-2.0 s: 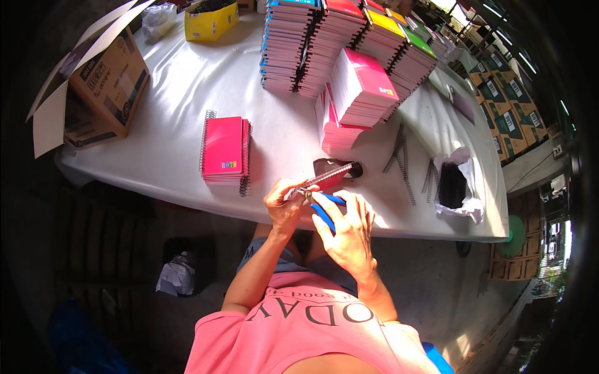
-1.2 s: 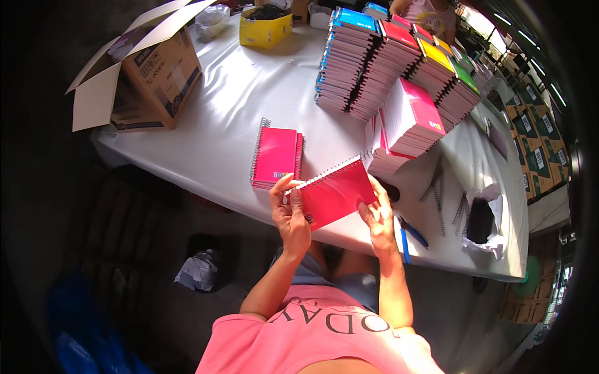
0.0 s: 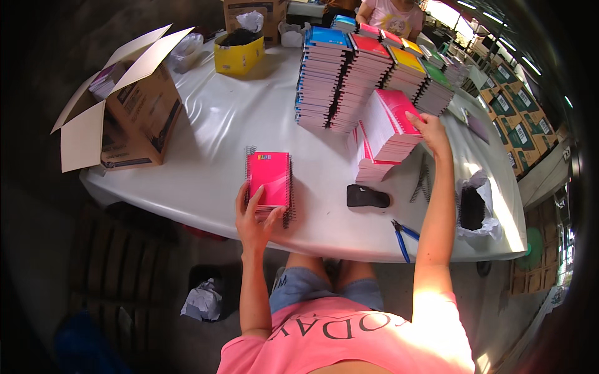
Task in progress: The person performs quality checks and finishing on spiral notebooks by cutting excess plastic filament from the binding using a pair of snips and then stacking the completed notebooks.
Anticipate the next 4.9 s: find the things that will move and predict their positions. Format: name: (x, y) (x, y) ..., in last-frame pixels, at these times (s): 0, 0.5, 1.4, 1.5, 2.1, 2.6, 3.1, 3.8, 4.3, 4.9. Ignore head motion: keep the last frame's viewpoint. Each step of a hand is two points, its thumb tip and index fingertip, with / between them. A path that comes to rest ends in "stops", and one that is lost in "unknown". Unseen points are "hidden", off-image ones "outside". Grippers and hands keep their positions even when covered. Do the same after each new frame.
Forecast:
dark rubber pad: (368, 197) (368, 197) (368, 197) (368, 197) (368, 197) (368, 197) (365, 198) (371, 234) (366, 220) (382, 207)
pink spiral notebook: (401, 111) (376, 150) (333, 223) (334, 223) (336, 221) (340, 223) (343, 228) (343, 231) (348, 229) (353, 225)
black spiral coil: hidden hidden hidden hidden (382, 229) (379, 228) (385, 239) (392, 246) (389, 239) (370, 223)
left hand: (283, 208)/(262, 186) (301, 209)/(272, 177) (361, 231)/(347, 221) (360, 231)/(346, 219) (362, 232)/(352, 217) (359, 232)/(348, 215) (359, 236)/(347, 221) (350, 235)/(342, 222) (348, 230)/(339, 218) (360, 229)/(352, 219)
right hand: (405, 115)/(413, 123) (390, 167)/(402, 160) (431, 219)/(431, 195) (395, 231)/(389, 214) (370, 234)/(373, 223) (375, 227)/(372, 218) (378, 203)/(375, 193) (375, 229)/(372, 225) (371, 229)/(368, 219) (384, 224)/(383, 206)

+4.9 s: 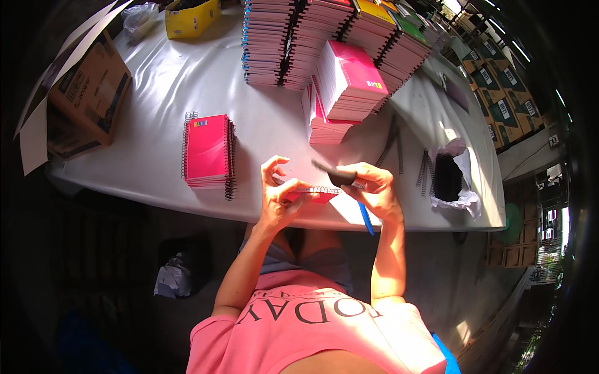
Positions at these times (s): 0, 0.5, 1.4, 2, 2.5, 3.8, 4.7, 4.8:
blue-handled snips: (365, 215) (365, 215) (424, 202) (343, 209) (339, 209) (398, 187) stops
dark rubber pad: (337, 174) (342, 202) (346, 167) (346, 167) (346, 167) (357, 205) (333, 205) (310, 181)
black spiral coil: (326, 191) (340, 213) (346, 183) (348, 179) (352, 182) (344, 217) (342, 218) (326, 202)
left hand: (315, 198)/(305, 187) (313, 202)/(297, 189) (313, 189)/(314, 180) (319, 191)/(316, 181) (320, 194)/(322, 182) (308, 207)/(298, 186) (312, 203)/(287, 177) (311, 203)/(287, 178)
right hand: (341, 193)/(339, 172) (341, 199)/(335, 191) (406, 208)/(415, 198) (337, 219)/(343, 194) (335, 214)/(341, 195) (337, 200)/(330, 194) (330, 188)/(322, 183) (323, 187)/(314, 181)

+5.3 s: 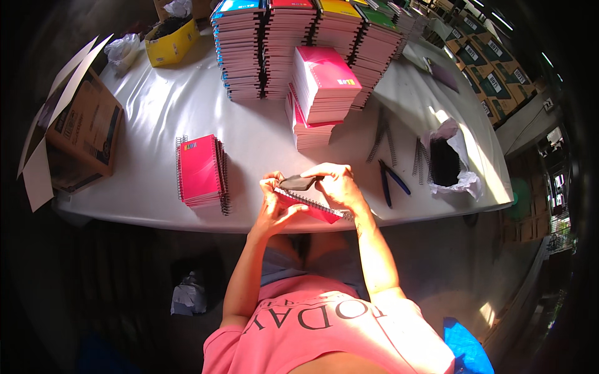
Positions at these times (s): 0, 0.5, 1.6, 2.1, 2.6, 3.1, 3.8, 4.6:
blue-handled snips: (390, 180) (383, 181) (310, 217) (378, 195) (385, 199) stops
dark rubber pad: (299, 182) (313, 166) stops
pink spiral notebook: (307, 205) (308, 199) (310, 180) (303, 182) (245, 175) (207, 165) (198, 160) (197, 165)
pink spiral notebook: (328, 68) (328, 68) (328, 68) (328, 68) (328, 68) (328, 68) (369, 142) (412, 76)
black spiral coil: (313, 203) (309, 189) (312, 173) (303, 167) (220, 163) hidden hidden hidden
left hand: (302, 202)/(283, 184) (290, 190)/(268, 162) (295, 198)/(260, 174) (271, 184)/(232, 166) (202, 203)/(178, 187) (187, 189)/(186, 176) (228, 185)/(222, 170) (310, 120)/(310, 100)
right hand: (319, 182)/(309, 171) (381, 194)/(388, 174) (319, 223)/(311, 209) (374, 200)/(382, 186) (253, 155)/(260, 130) (241, 122)/(240, 95) (372, 126)/(369, 110) (421, 79)/(422, 64)

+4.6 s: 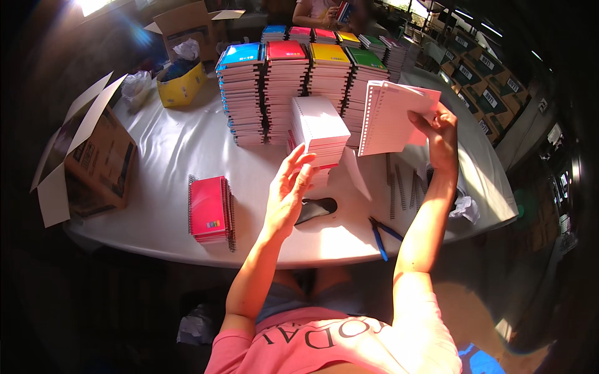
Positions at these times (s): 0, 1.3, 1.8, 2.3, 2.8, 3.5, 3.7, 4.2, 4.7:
pink spiral notebook: (398, 117) (285, 231) (260, 232) (300, 230) (286, 226) (310, 239) (303, 238) (300, 236) (301, 233)
white punched paper sheets: (356, 173) (341, 196) (358, 210) (324, 217) (305, 208) hidden hidden hidden hidden
white punched paper sheets: (320, 118) (320, 118) (320, 118) (320, 118) (327, 99) hidden hidden hidden hidden
left hand: (306, 168)/(307, 149) (275, 234)/(258, 213) (254, 229)/(279, 213) (290, 235)/(291, 213) (274, 233)/(273, 204) (305, 244)/(323, 223) (302, 243)/(323, 220) (302, 246)/(264, 209) (303, 239)/(262, 207)
right hand: (406, 119)/(407, 104) (339, 218)/(348, 187) (365, 221)/(365, 221) (349, 181)/(350, 167) (342, 121)/(356, 114) (373, 166)/(387, 152) (371, 157)/(386, 142) (325, 244)/(324, 214) (327, 237)/(320, 220)

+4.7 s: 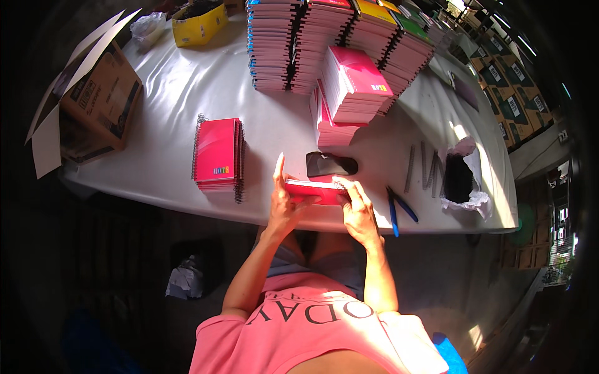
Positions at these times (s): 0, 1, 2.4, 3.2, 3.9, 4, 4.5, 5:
dark rubber pad: (331, 165) (331, 165) (331, 165) (377, 225) (367, 195) (332, 187) (323, 179) (321, 177)
pink spiral notebook: (314, 191) (312, 196) (324, 205) (332, 204) (332, 197) (324, 198) (329, 198) (329, 194)
black spiral coil: (341, 186) (368, 197) (367, 219) (350, 215) (361, 207) (358, 210) (344, 200) (340, 185)
left hand: (315, 198)/(277, 157) (344, 201)/(327, 187) (346, 213)/(331, 186) (333, 208)/(323, 196) (340, 207)/(308, 170) (337, 207)/(303, 172) (334, 203)/(302, 173) (316, 190)/(300, 167)
right hand: (341, 199)/(337, 180) (361, 199)/(361, 190) (360, 183)/(355, 166) (369, 213)/(363, 207) (366, 197)/(364, 187) (351, 193)/(340, 187) (343, 181)/(331, 170) (388, 214)/(395, 199)

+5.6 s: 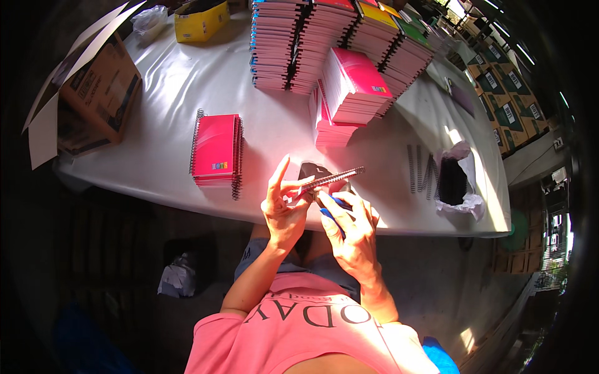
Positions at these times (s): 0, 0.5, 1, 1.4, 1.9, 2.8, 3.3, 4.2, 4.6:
blue-handled snips: (332, 206) (347, 200) (391, 208) stops
pink spiral notebook: (323, 184) (315, 179) (273, 168) (258, 103) (219, 144) stops
pink spiral notebook: (361, 73) (361, 73) (361, 73) (361, 73) (361, 73) (304, 198) (305, 200) (317, 204) (316, 207)
black spiral coil: (333, 178) (322, 166) (266, 150) hidden hidden hidden hidden hidden hidden
left hand: (312, 195)/(283, 159) (300, 180)/(260, 156) (226, 183)/(217, 169) (188, 177)/(176, 165) (217, 171)/(198, 154) (299, 205)/(311, 198) (334, 213)/(315, 191) (331, 217)/(321, 187) (331, 216)/(317, 193)
right hand: (324, 217)/(323, 196) (345, 212)/(344, 192) (303, 172)/(305, 147) (237, 89)/(222, 67) (291, 74)/(280, 42) (393, 151)/(399, 143) (375, 181)/(373, 162) (350, 214)/(349, 195) (338, 191)/(340, 172)

